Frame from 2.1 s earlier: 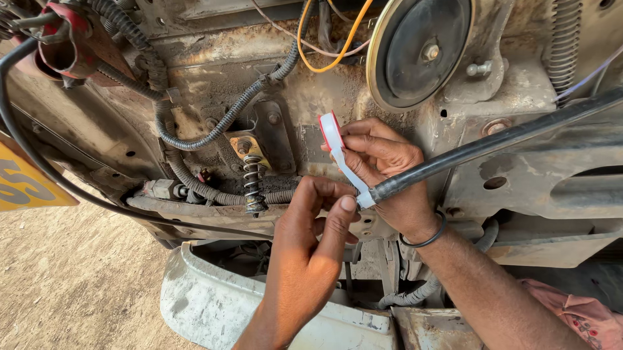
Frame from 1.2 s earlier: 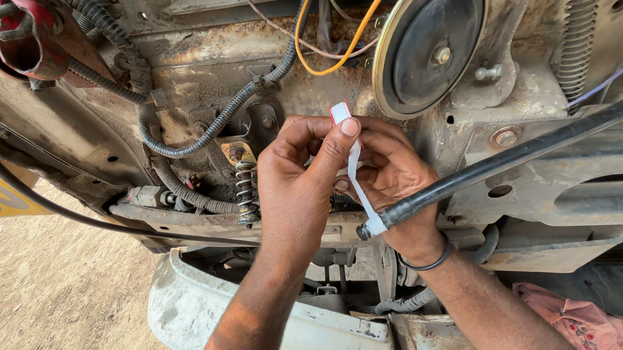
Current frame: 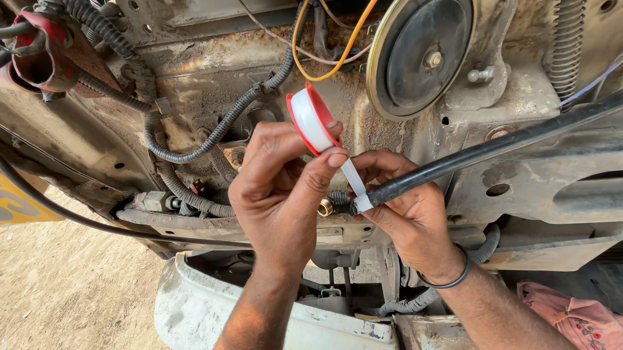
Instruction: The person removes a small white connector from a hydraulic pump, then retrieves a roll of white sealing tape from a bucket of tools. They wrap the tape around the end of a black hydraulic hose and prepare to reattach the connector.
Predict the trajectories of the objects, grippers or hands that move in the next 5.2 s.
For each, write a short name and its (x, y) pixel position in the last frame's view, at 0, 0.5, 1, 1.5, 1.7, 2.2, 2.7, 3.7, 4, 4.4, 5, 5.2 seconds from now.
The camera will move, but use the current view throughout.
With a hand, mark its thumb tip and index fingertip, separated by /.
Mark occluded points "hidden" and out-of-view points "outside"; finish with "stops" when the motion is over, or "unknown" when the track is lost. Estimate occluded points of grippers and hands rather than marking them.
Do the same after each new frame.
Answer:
red spool of white sealing tape: (311, 120) (339, 156) (332, 173) (367, 230) (372, 263) (377, 310) (392, 316) (378, 273) (383, 258) (395, 252) (364, 190) (349, 167)
black hydraulic hose: (496, 146) (494, 136) (517, 127) (442, 141) (442, 141) (434, 150) (457, 153) (458, 156) (458, 156) (478, 159) (511, 141) (521, 139)
left hand: (338, 155)/(329, 137) (361, 185)/(352, 169) (355, 196)/(342, 190) (304, 216)/(291, 207) (322, 200)/(338, 189) (335, 178)/(350, 212) (345, 194)/(344, 221) (363, 258)/(356, 244) (353, 241)/(342, 227) (349, 223)/(356, 225) (348, 226)/(342, 226) (355, 227)/(343, 223)
right hand: (355, 202)/(353, 162) (413, 199)/(412, 180) (345, 182)/(342, 161) (385, 258)/(386, 242) (384, 299)/(391, 284) (382, 349)/(400, 317) outside/(411, 330) (393, 286)/(389, 271) (389, 279)/(387, 256) (403, 275)/(401, 256) (376, 214)/(372, 199) (360, 196)/(359, 178)

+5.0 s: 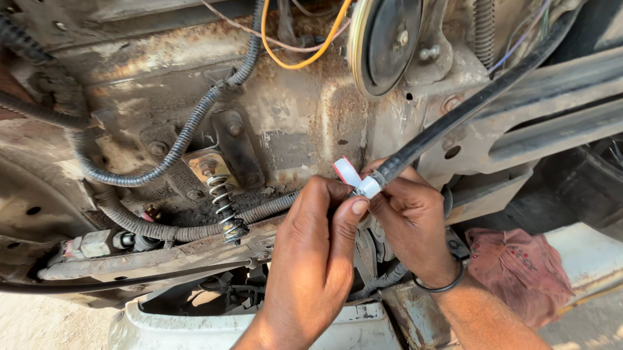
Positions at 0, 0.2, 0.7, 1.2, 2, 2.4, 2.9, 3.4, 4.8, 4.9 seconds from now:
red spool of white sealing tape: (348, 173) (334, 152) (325, 146) (322, 145) (353, 185) (396, 249) (392, 241) (374, 240) (300, 127) (301, 126)
black hydraulic hose: (482, 98) (484, 97) (438, 120) (438, 120) (443, 111) (461, 105) (461, 105) (462, 106) (447, 112) (447, 112)
left hand: (360, 202)/(350, 205) (363, 203)/(349, 203) (320, 162)/(312, 174) (308, 143)/(313, 134) (341, 174)/(329, 156) (393, 236)/(377, 219) (397, 247)/(391, 236) (335, 185)/(358, 192) (321, 175)/(326, 180) (300, 154)/(301, 159)
right hand: (364, 193)/(357, 180) (349, 178)/(345, 161) (341, 158)/(333, 151) (339, 163)/(335, 146) (353, 176)/(350, 148) (443, 235)/(414, 216) (404, 265)/(405, 252) (387, 257)/(389, 243) (320, 149)/(312, 128) (320, 147)/(311, 128)

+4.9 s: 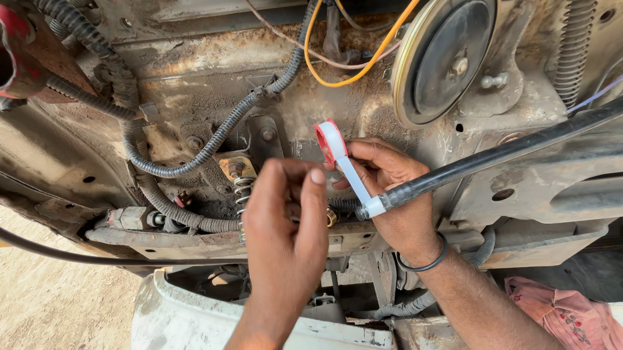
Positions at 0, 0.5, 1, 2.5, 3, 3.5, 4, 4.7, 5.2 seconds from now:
red spool of white sealing tape: (330, 142) (333, 138) (321, 124) (393, 230) (387, 265) (389, 250) (395, 248) (373, 193) (364, 170)
black hydraulic hose: (496, 156) (496, 156) (494, 155) (506, 150) (506, 150) (506, 150) (498, 157) (503, 158) (510, 155)
left hand: (320, 174)/(321, 178) (348, 152)/(345, 149) (350, 152)/(346, 149) (355, 254)/(354, 239) (373, 251)/(371, 238) (373, 240)/(371, 227) (365, 216)/(363, 233) (370, 222)/(359, 243) (372, 222)/(359, 242)
right hand: (346, 167)/(341, 145) (351, 171)/(346, 148) (381, 182)/(386, 142) (401, 271)/(418, 246) (398, 289)/(401, 265) (389, 269)/(388, 256) (397, 269)/(400, 257) (384, 214)/(389, 201) (375, 194)/(371, 177)

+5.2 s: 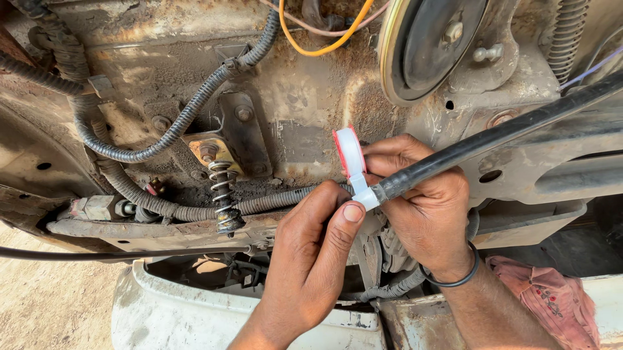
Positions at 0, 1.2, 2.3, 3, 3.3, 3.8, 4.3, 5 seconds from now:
red spool of white sealing tape: (349, 153) (331, 122) (358, 148) (387, 213) (402, 229) (396, 246) (382, 248) (364, 197)
black hydraulic hose: (501, 134) (496, 134) (491, 126) (491, 126) (478, 131) (489, 127) (487, 127) (495, 137)
left hand: (357, 206)/(344, 228) (344, 135)/(336, 150) (389, 180)/(362, 183) (356, 236)/(326, 208) (327, 172)/(344, 203) (350, 175)/(350, 198) (333, 172)/(341, 198) (349, 194)/(357, 224)
right hand: (360, 178)/(356, 159) (368, 221)/(356, 146) (433, 191)/(404, 186) (395, 239)/(392, 214) (418, 264)/(411, 237) (426, 266)/(404, 249) (394, 252)/(390, 256) (384, 217)/(384, 214)

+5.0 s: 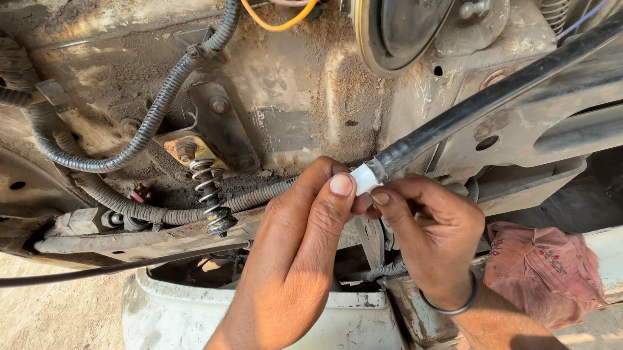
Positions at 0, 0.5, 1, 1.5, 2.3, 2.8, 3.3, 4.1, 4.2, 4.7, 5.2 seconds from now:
red spool of white sealing tape: (361, 180) (340, 137) (332, 128) (303, 99) (395, 273) (424, 312) (429, 283) (391, 242) (394, 243) (392, 249) (390, 255)
black hydraulic hose: (492, 97) (495, 104) (474, 112) (488, 102) (501, 81) (488, 88) (488, 88) (487, 93) (480, 96) (464, 87) (464, 87)
left hand: (341, 177)/(355, 206) (354, 195)/(364, 193) (318, 141)/(314, 176) (321, 118)/(310, 123) (431, 307)/(386, 300) (421, 339)/(420, 331) (437, 315)/(417, 305) (366, 183)/(341, 170) (365, 180)/(340, 168) (374, 242)/(360, 229) (352, 253)/(349, 246)
right hand: (382, 195)/(382, 192) (363, 148)/(358, 145) (360, 138)/(357, 136) (342, 145)/(361, 107) (364, 162)/(366, 134) (451, 290)/(402, 272) (452, 286)/(440, 283) (397, 254)/(401, 254) (398, 256)/(404, 257) (392, 262)/(399, 258) (369, 270)/(393, 270)

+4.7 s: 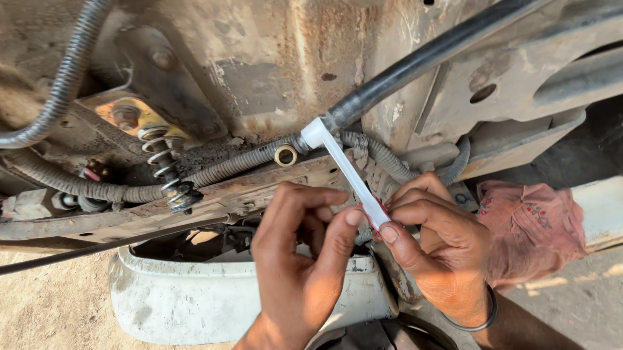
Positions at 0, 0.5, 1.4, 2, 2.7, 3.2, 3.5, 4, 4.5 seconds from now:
red spool of white sealing tape: (377, 216) (399, 221) (402, 257) hidden hidden (485, 198) stops
black hydraulic hose: (433, 52) (433, 52) (433, 52) (433, 52) (433, 52) (527, 4) (528, 19) (552, 17) outside
left hand: (357, 210)/(341, 197) (334, 222)/(331, 216) (240, 167)/(236, 168) (285, 215)/(292, 197) (379, 178)/(370, 180) (377, 174)/(365, 170) (376, 166)/(365, 156) (327, 112)/(313, 104) (311, 108)/(305, 94)
right hand: (376, 230)/(384, 225) (352, 240)/(377, 238) (379, 315)/(391, 309) (502, 174)/(509, 169) (499, 233)/(474, 213) (363, 146)/(339, 108) (383, 155)/(359, 119) (388, 165)/(366, 88) (394, 122)/(378, 55)

